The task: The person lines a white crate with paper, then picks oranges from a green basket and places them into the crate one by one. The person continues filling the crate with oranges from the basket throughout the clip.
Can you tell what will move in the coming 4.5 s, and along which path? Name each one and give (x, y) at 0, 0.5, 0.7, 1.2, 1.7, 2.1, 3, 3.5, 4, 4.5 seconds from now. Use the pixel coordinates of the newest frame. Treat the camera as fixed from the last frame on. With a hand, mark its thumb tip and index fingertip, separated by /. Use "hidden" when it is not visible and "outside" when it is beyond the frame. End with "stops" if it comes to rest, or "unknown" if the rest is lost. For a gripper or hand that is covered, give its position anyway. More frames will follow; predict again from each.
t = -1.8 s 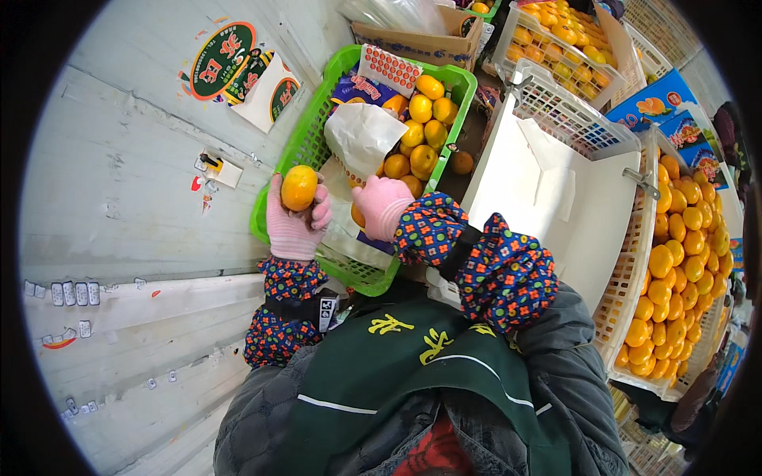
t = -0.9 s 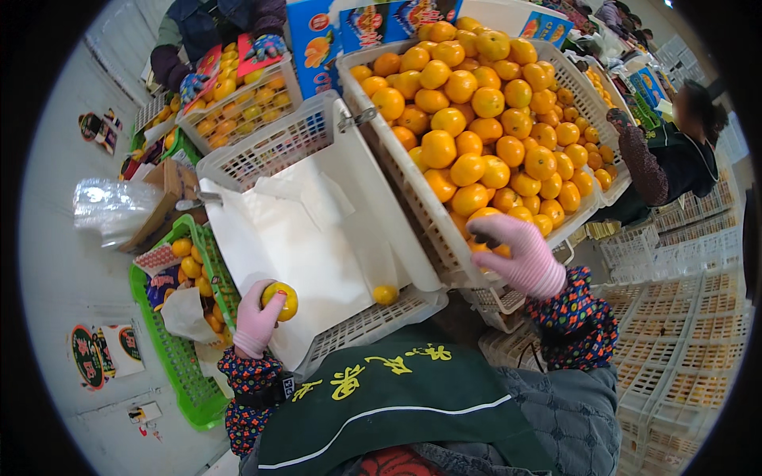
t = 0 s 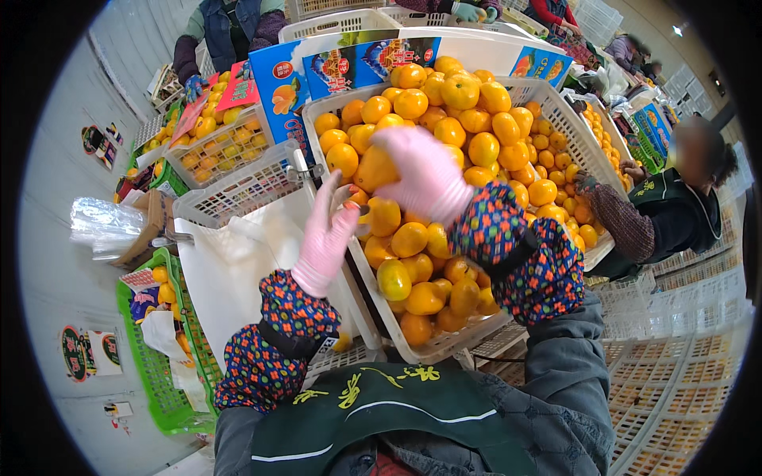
large orange: (377, 168) (346, 210) (351, 210) (383, 215) stops
bright orange: hidden hidden hidden hidden (502, 250) (448, 297) (418, 327) (341, 400) (168, 404) hidden
bright orange: hidden hidden hidden hidden hidden (517, 236) (506, 237) (348, 374) (157, 378) hidden
left hand: (357, 211)/(349, 184) (315, 194)/(340, 185) (333, 205)/(349, 187) (374, 266)/(373, 222) (387, 276)/(398, 247) (449, 324)/(470, 270) (439, 319)/(447, 271) (293, 356)/(364, 333) (158, 374)/(157, 368) (230, 308)/(223, 277)
right hand: (385, 188)/(382, 153) (482, 100)/(492, 78) (452, 170)/(446, 139) (497, 379)/(492, 336) (507, 263)/(516, 228) (479, 308)/(491, 264) (504, 256)/(508, 221) (356, 420)/(343, 347) (409, 353)/(422, 324) (391, 284)/(391, 261)

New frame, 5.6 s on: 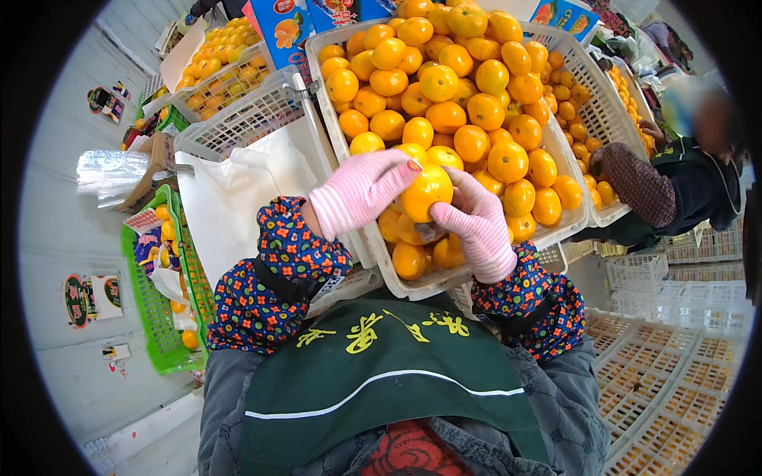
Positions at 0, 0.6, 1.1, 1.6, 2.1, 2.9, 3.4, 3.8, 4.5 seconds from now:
glossy orange: (425, 193) (275, 256) (272, 254) (310, 272) (301, 274) (287, 279) (291, 278) (291, 278) (321, 276)
glossy orange: hidden (415, 224) (422, 224) (394, 250) (370, 218) (393, 255) (405, 257) (394, 264) (388, 262)
small yellowish orange: (338, 266) (338, 266) (338, 266) (338, 266) (351, 257) (322, 249) (306, 245) (309, 245) (330, 250)
left hand: (416, 170)/(411, 170) (307, 253)/(319, 231) (295, 251)/(294, 242) (329, 276)/(328, 263) (359, 258)/(361, 247) (336, 272)/(327, 265) (343, 278)/(345, 264) (316, 258)/(309, 246) (329, 273)/(330, 266)
right hand: (434, 207)/(431, 172) (412, 300)/(409, 263) (432, 241)/(422, 203) (358, 279)/(381, 216) (319, 226)/(335, 199) (368, 264)/(366, 254) (369, 257)/(371, 252) (352, 257)/(358, 255) (419, 171)/(401, 142)

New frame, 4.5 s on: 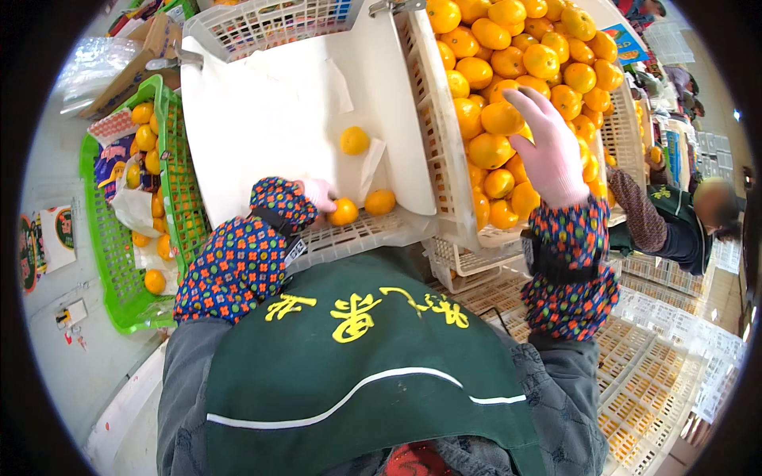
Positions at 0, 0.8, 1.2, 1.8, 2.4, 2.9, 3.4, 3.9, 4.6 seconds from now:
glossy orange: (343, 212) (320, 213) (351, 210) stops
round orange: (501, 117) (357, 197) (324, 218) (322, 210) (324, 217) stops
round orange: hidden hidden hidden hidden (508, 97) (477, 90) (304, 225) (295, 227) (305, 222)
round orange: hidden hidden hidden hidden hidden hidden hidden (531, 130) (271, 185)
left hand: (333, 207)/(331, 199) (310, 204)/(310, 199) (319, 212)/(318, 205) (321, 211)/(322, 203) (319, 224)/(324, 201) (318, 216)/(315, 195) (283, 225)/(278, 208) (293, 232)/(289, 214) (324, 251)/(306, 244)
right hand: (514, 133)/(507, 99) (323, 206)/(320, 197) (340, 209)/(325, 202) (335, 212)/(331, 205) (484, 82)/(477, 57) (478, 111)/(458, 58) (300, 227)/(298, 209) (508, 132)/(515, 106) (255, 194)/(265, 165)

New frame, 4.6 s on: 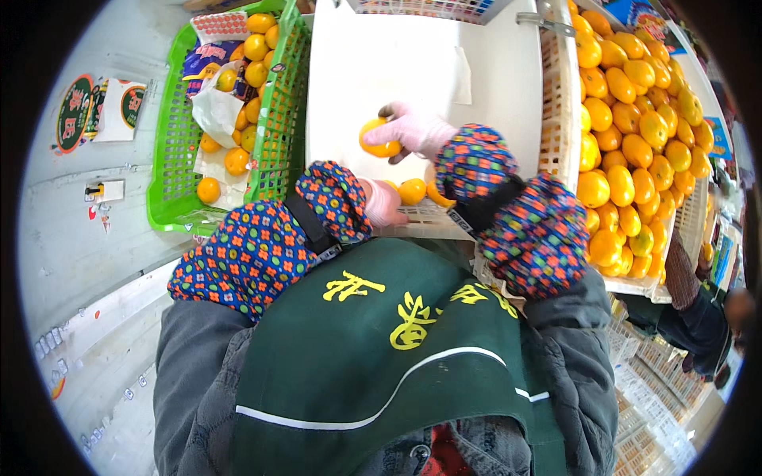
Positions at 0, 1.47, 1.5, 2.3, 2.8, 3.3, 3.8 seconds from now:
round orange: (380, 138) (379, 172) (380, 173) (363, 184) hidden hidden hidden
left hand: (401, 222)/(383, 209) (255, 141)/(254, 130) (257, 143)/(256, 132) (252, 112)/(243, 93) (379, 156)/(379, 152) (409, 183)/(411, 175) (429, 193)/(438, 182)
right hand: (365, 140)/(378, 117) (385, 191)/(393, 166) (386, 191)/(394, 167) (378, 191)/(356, 174) (384, 196)/(370, 175) (508, 93)/(513, 67) (498, 126)/(494, 105)

